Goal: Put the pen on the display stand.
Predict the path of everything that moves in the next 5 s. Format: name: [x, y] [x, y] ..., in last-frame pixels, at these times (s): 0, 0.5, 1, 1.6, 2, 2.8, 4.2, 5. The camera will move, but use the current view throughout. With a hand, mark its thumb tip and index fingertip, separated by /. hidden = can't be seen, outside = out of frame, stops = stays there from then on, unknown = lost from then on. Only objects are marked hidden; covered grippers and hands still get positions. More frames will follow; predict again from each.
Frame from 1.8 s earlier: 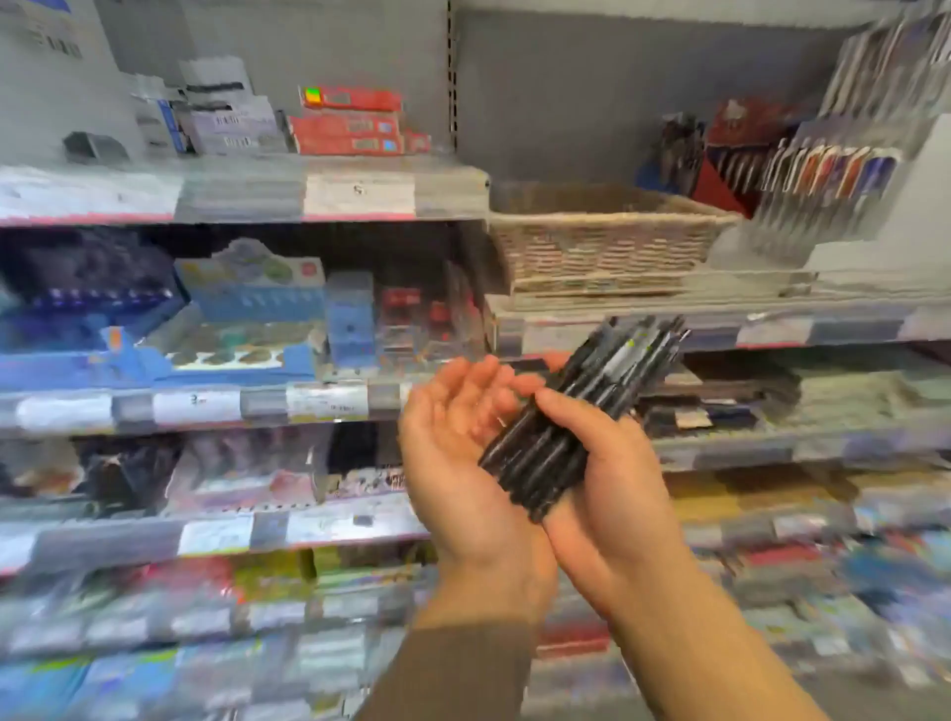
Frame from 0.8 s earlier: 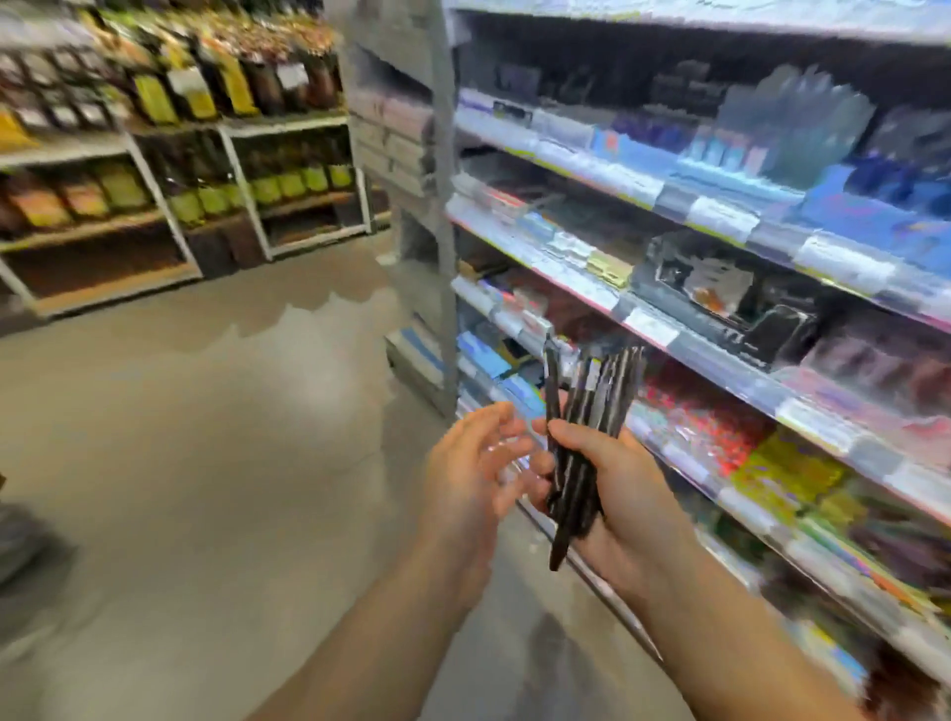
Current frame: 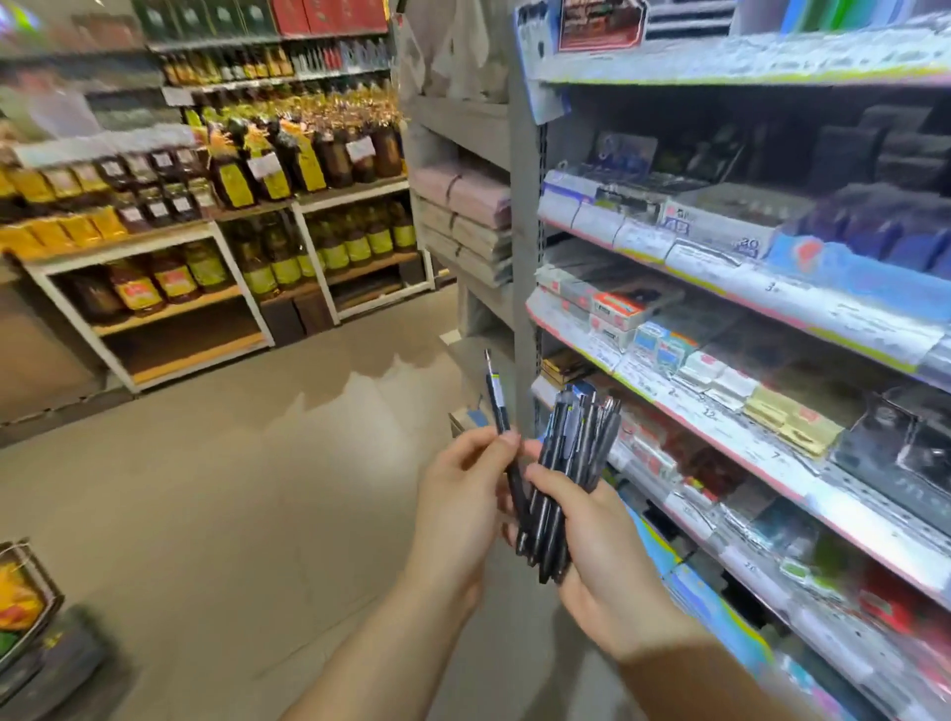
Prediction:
bunch of black pens: [569, 479] [571, 227] outside outside outside outside outside outside
black gel pen: [505, 439] [518, 216] outside outside outside outside outside outside
left hand: [515, 441]/[528, 449] [531, 210]/[529, 204] outside outside outside outside outside outside
right hand: [523, 467]/[513, 445] [536, 223]/[527, 216] outside outside outside outside outside outside

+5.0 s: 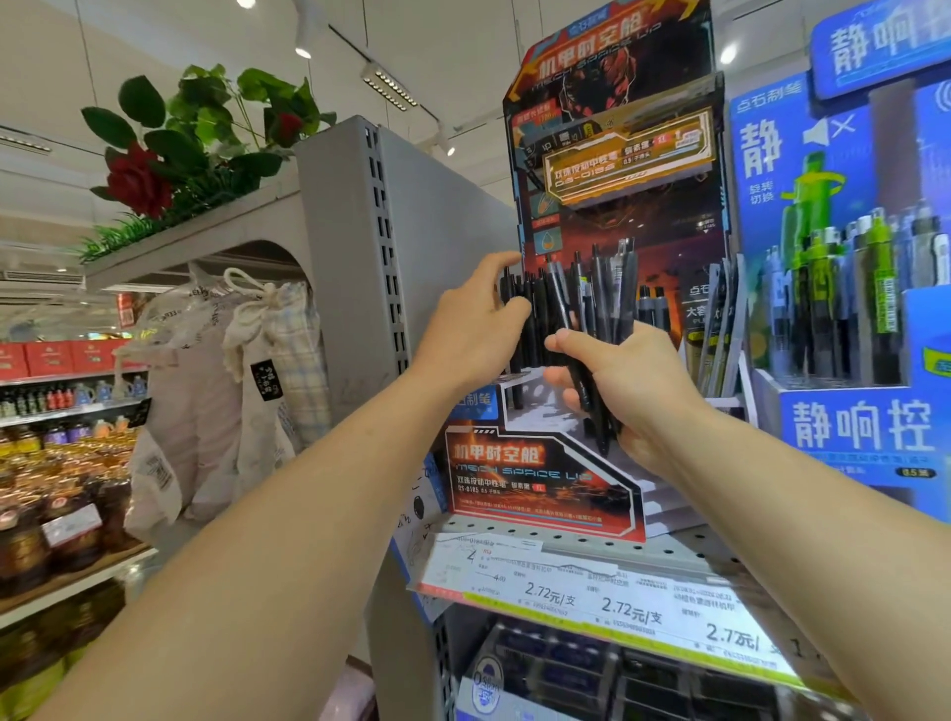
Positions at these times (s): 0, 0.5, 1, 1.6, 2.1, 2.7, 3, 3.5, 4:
bunch of black pens: [599, 339] [612, 332] [629, 330] [619, 334] [621, 329] [604, 319] [638, 315] [632, 317] [628, 312]
black gel pen: hidden hidden hidden hidden hidden [553, 306] [519, 280] [537, 265] [563, 270]
left hand: [518, 293]/[520, 248] [486, 268]/[494, 256] [487, 263]/[468, 220] [508, 296]/[511, 233] [522, 308]/[529, 253] [545, 255]/[550, 252] [506, 234]/[498, 203] [554, 241]/[549, 187] [568, 239]/[569, 207]
right hand: [555, 331]/[565, 334] [572, 311]/[568, 319] [597, 319]/[618, 328] [590, 324]/[596, 328] [589, 323]/[595, 325] [557, 307]/[556, 297] [601, 296]/[591, 306] [595, 300]/[588, 296] [590, 303]/[585, 296]

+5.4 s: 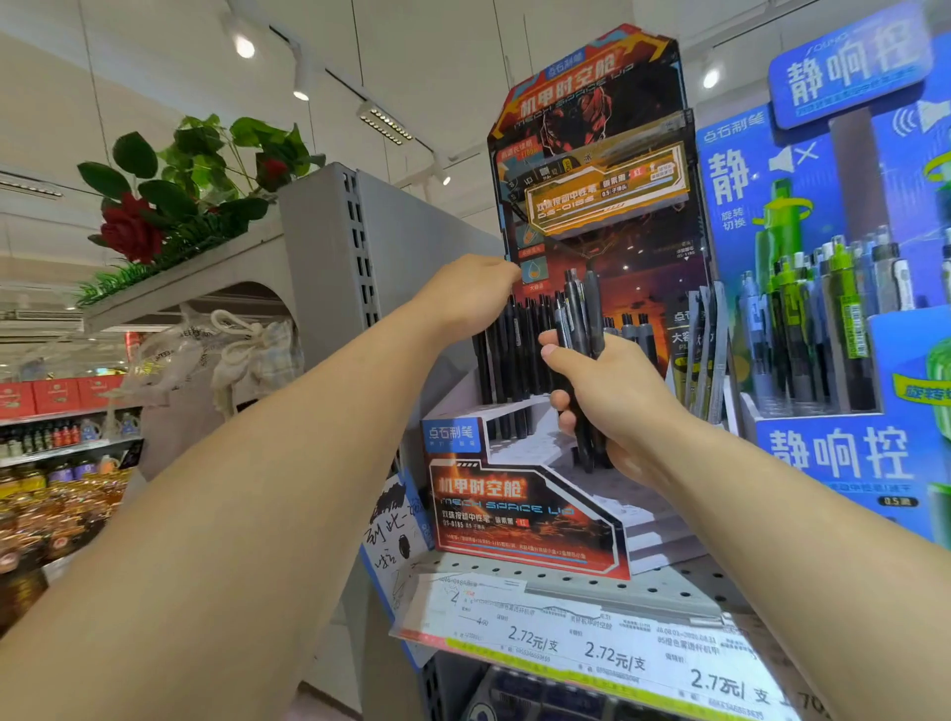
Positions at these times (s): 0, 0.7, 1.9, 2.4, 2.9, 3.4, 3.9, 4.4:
black gel pen: hidden [554, 345] [484, 298] [493, 320] [494, 312] [503, 316] stops
left hand: [508, 266]/[515, 292] [564, 317]/[554, 303] [474, 245]/[483, 227] [477, 265]/[490, 259] [486, 262]/[494, 269] [516, 269]/[484, 259] [515, 260]/[510, 268] [498, 270]/[482, 268]

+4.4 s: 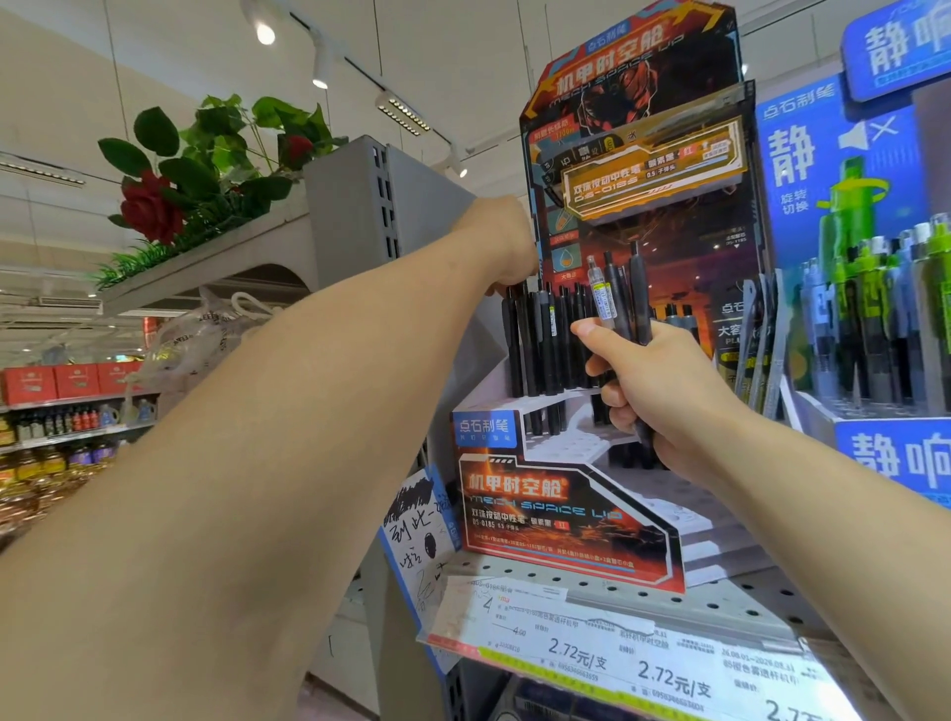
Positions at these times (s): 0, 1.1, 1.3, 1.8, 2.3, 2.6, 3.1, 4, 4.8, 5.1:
black gel pen: hidden hidden hidden [558, 262] [503, 238] [523, 305] [520, 312] [517, 315] [524, 312] [528, 321]
left hand: [531, 256]/[516, 254] [528, 267]/[537, 278] [510, 201]/[527, 209] [526, 197]/[535, 182] [490, 176]/[491, 146] [523, 253]/[530, 245] [511, 261]/[523, 258] [509, 270]/[513, 263] [524, 270]/[517, 278] [521, 271]/[516, 286]
right hand: [580, 320]/[581, 335] [589, 317]/[575, 313] [576, 309]/[565, 311] [590, 307]/[574, 304] [583, 323]/[560, 318] [579, 325]/[558, 323] [579, 330]/[555, 326] [580, 323]/[562, 323] stops

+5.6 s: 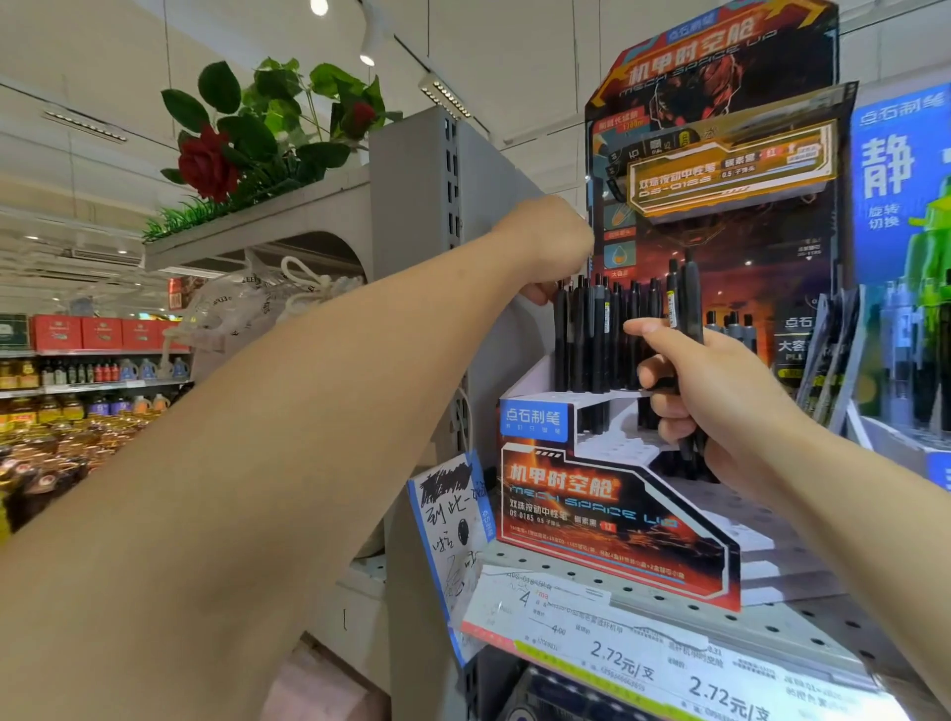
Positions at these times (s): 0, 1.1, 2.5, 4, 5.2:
bunch of black pens: [687, 349] [673, 362] [691, 350] [613, 299] [575, 317]
black gel pen: hidden [634, 328] [552, 327] hidden hidden
left hand: [565, 246]/[573, 271] [639, 300]/[633, 309] [542, 323]/[565, 252] [595, 417]/[491, 366] [589, 418]/[520, 379]
right hand: [642, 320]/[624, 317] [634, 344]/[617, 352] [682, 365]/[651, 331] [603, 302]/[636, 168] [563, 355]/[570, 248]

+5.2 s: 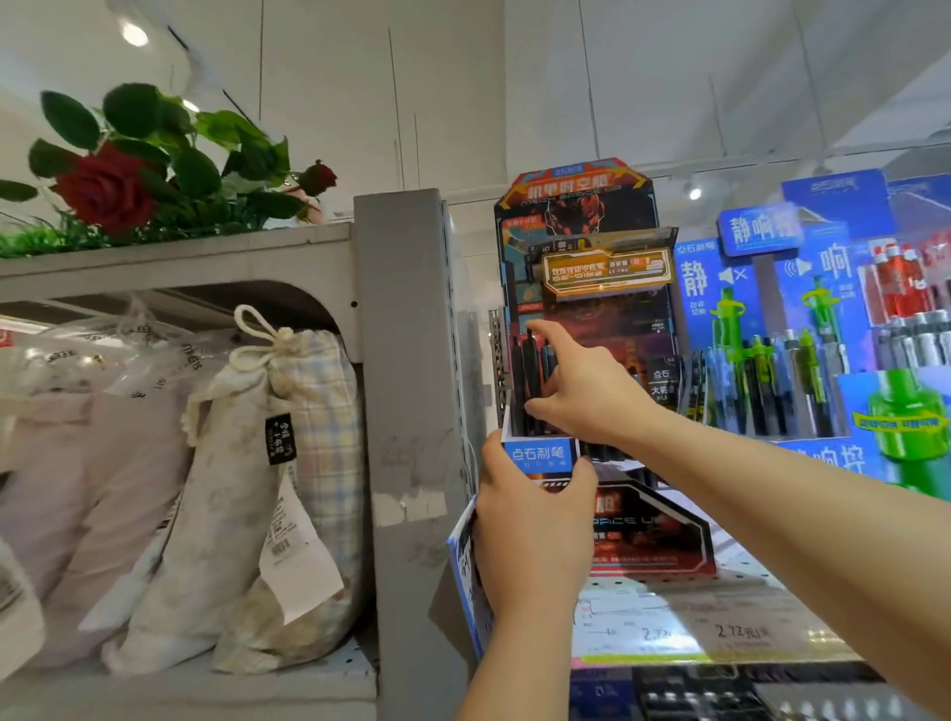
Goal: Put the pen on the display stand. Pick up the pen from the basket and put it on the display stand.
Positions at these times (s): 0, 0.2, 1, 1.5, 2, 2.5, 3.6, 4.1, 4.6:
left hand: [583, 450]/[505, 426] [582, 453]/[501, 427] [594, 472]/[522, 405] outside outside outside outside outside outside
right hand: [526, 404]/[525, 316] [529, 413]/[528, 325] [694, 397]/[670, 318] outside outside outside outside outside outside

